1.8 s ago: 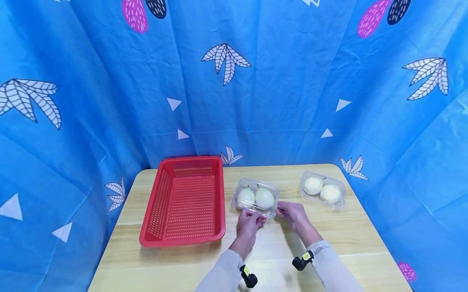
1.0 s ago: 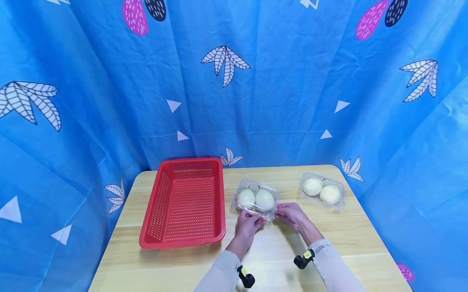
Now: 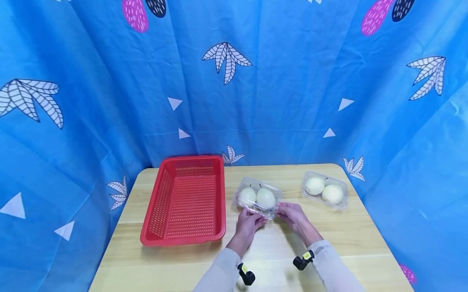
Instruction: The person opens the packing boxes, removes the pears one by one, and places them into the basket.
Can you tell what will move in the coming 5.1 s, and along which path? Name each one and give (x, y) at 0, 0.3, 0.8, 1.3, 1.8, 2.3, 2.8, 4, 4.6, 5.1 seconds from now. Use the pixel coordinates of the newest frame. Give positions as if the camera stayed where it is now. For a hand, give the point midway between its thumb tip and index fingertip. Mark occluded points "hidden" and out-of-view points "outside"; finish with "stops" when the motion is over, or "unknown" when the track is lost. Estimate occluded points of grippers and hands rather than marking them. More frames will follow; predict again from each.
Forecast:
left hand: (257, 213) (257, 212) (256, 214) (250, 211) (243, 210) (246, 213) (247, 215) (248, 217) stops
right hand: (273, 209) (272, 207) (272, 207) (271, 208) (272, 207) (275, 206) (278, 202) (278, 183) (274, 175) (273, 178)

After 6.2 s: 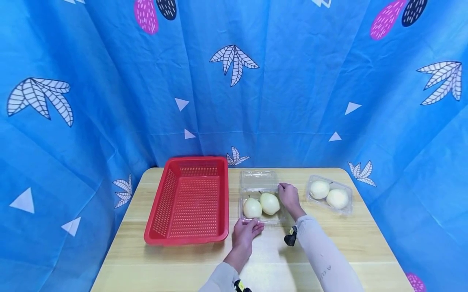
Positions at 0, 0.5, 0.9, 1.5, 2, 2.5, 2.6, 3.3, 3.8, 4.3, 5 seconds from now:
left hand: (253, 220) (253, 220) (253, 220) (253, 220) (252, 220) (252, 226) (254, 229) (261, 225) (260, 210) (256, 209) (255, 209)
right hand: (277, 185) (277, 192) (279, 198) (280, 203) (281, 206) stops

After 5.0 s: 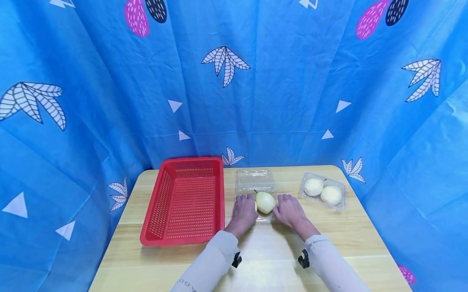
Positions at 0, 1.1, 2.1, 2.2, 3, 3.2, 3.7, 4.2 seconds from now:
pale yellow pear: (251, 205) (251, 195) (241, 170) (238, 167) (210, 161) (205, 164) (193, 171) (187, 176)
left hand: (250, 208) (251, 197) (243, 170) (240, 168) (212, 161) (205, 163) (193, 171) (187, 177)

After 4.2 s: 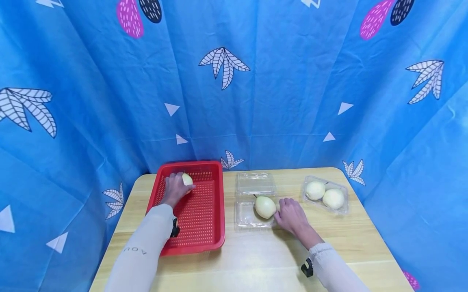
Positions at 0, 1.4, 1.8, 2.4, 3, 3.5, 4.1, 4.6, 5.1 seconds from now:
pale yellow pear: (185, 181) (178, 186) (177, 188) stops
left hand: (185, 182) (179, 185) (187, 177) (202, 168) (221, 168) (235, 174) (252, 186) (261, 199) (263, 206)

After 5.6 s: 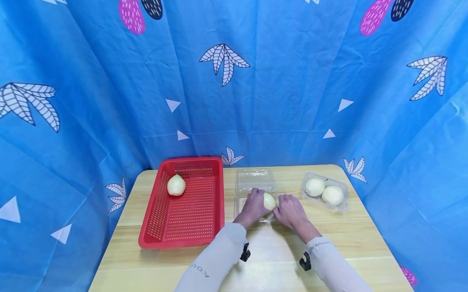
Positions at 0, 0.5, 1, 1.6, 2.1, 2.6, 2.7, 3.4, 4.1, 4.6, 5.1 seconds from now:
pale yellow pear: (266, 203) (267, 202) (266, 202) (260, 196) (255, 187) (247, 176) (245, 174) (226, 168) (211, 170) (208, 175) (204, 182)
left hand: (265, 203) (266, 202) (266, 202) (260, 197) (254, 187) (246, 178) (245, 177) (224, 168) (210, 170) (207, 175) (205, 180)

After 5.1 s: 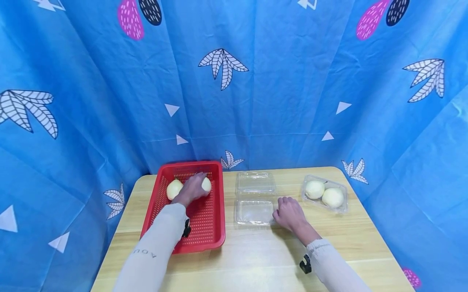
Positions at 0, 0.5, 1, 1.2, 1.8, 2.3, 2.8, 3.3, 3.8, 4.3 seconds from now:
left hand: (204, 184) (203, 188) (203, 189) (202, 189) (202, 188) (203, 187) (209, 183) (222, 188) (235, 197) (234, 209)

